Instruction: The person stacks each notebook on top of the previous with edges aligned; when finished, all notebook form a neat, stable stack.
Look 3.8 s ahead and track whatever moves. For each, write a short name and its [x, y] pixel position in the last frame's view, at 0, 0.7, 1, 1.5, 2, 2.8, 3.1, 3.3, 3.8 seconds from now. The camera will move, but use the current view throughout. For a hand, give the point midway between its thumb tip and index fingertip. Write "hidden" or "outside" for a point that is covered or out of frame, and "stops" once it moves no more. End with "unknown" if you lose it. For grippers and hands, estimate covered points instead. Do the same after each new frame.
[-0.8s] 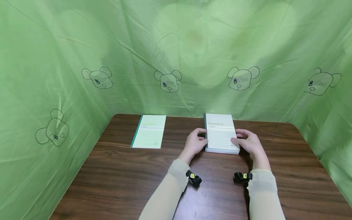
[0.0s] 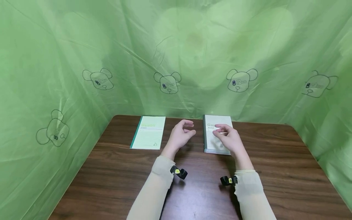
light green notebook with teal spine: [149, 133] [149, 133] [149, 133] [149, 133] [148, 132] [155, 135] [154, 136] [156, 136] [157, 133]
left hand: [194, 128] [150, 129] [134, 128] [130, 130] [135, 133] [139, 138] [139, 138] [140, 139] [142, 136]
right hand: [215, 129] [183, 136] [170, 135] [164, 134] [162, 135] [167, 138] [168, 138] [167, 139] [169, 136]

